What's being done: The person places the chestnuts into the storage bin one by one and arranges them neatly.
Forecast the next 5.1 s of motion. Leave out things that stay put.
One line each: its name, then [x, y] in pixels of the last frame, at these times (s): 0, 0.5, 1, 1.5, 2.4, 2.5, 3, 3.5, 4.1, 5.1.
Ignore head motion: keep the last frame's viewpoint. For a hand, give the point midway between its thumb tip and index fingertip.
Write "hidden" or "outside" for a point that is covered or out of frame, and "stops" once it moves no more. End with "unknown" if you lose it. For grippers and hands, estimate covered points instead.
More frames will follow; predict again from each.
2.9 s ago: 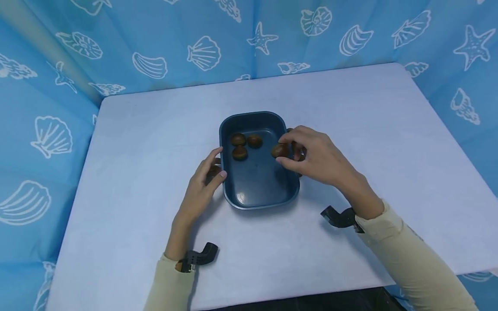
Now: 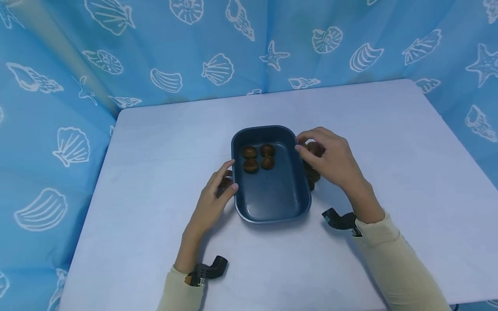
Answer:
brown chestnut: [324, 157] [324, 157] [324, 157] [324, 157] [325, 152] [323, 152] [310, 156] [291, 158] [262, 169] [251, 177]
right hand: [300, 146] [331, 155] [329, 156] [325, 157] [324, 154] [323, 154] [311, 157] [292, 159] [263, 170] [251, 176]

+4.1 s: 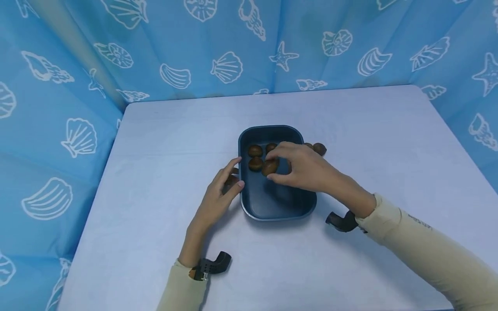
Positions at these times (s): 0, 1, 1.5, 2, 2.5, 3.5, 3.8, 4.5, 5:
brown chestnut: [270, 168] [257, 176] stops
brown chestnut: [319, 149] [319, 149] [319, 149] [319, 149] [319, 149] [324, 149] [333, 140] [307, 151] [289, 163]
right hand: [270, 169] [257, 175] [260, 169] [312, 139] [326, 145] [325, 151] [332, 143] [308, 155] [291, 166]

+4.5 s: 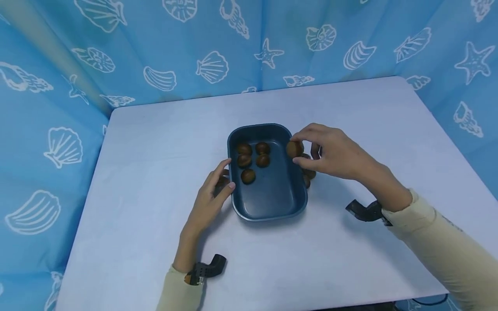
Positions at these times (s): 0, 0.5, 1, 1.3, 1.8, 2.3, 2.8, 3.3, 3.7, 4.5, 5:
brown chestnut: [294, 149] [278, 162] [268, 170] [267, 172] stops
right hand: [296, 152] [279, 165] [270, 172] [268, 173] [266, 174] [266, 173] [286, 156] [316, 165] [316, 172] [312, 171] [310, 172]

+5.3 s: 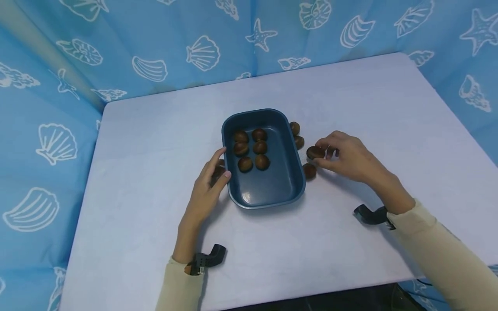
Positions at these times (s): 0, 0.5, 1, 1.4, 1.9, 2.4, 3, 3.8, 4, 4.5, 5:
brown chestnut: [316, 153] [307, 149] [286, 159] [275, 165] [254, 172] [251, 174] [246, 178] stops
right hand: [318, 156] [309, 153] [289, 162] [278, 168] [257, 173] [254, 176] [250, 179] [281, 158] [302, 152] [314, 163] [311, 170]

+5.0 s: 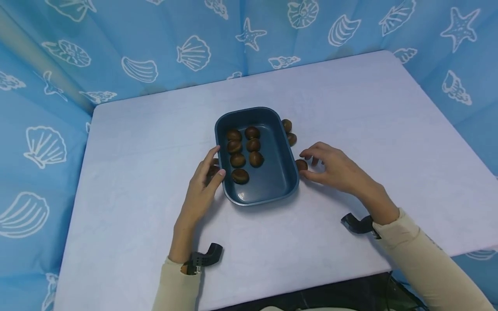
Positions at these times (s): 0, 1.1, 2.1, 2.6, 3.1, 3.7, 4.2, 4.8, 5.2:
brown chestnut: [301, 166] [306, 175] [288, 161] [276, 162] [260, 168] [255, 170] stops
right hand: [304, 166] [301, 179] [287, 162] [276, 165] [262, 170] [257, 170] [297, 133] [297, 140] [295, 141]

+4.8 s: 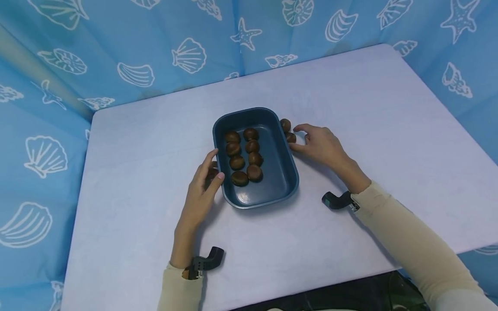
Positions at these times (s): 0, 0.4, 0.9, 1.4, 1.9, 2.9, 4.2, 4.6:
brown chestnut: [290, 138] [292, 138] [297, 139] [275, 161] [252, 182] [245, 197] stops
right hand: [295, 139] [293, 140] [300, 142] [280, 164] [256, 184] [247, 191] [289, 128] [287, 129]

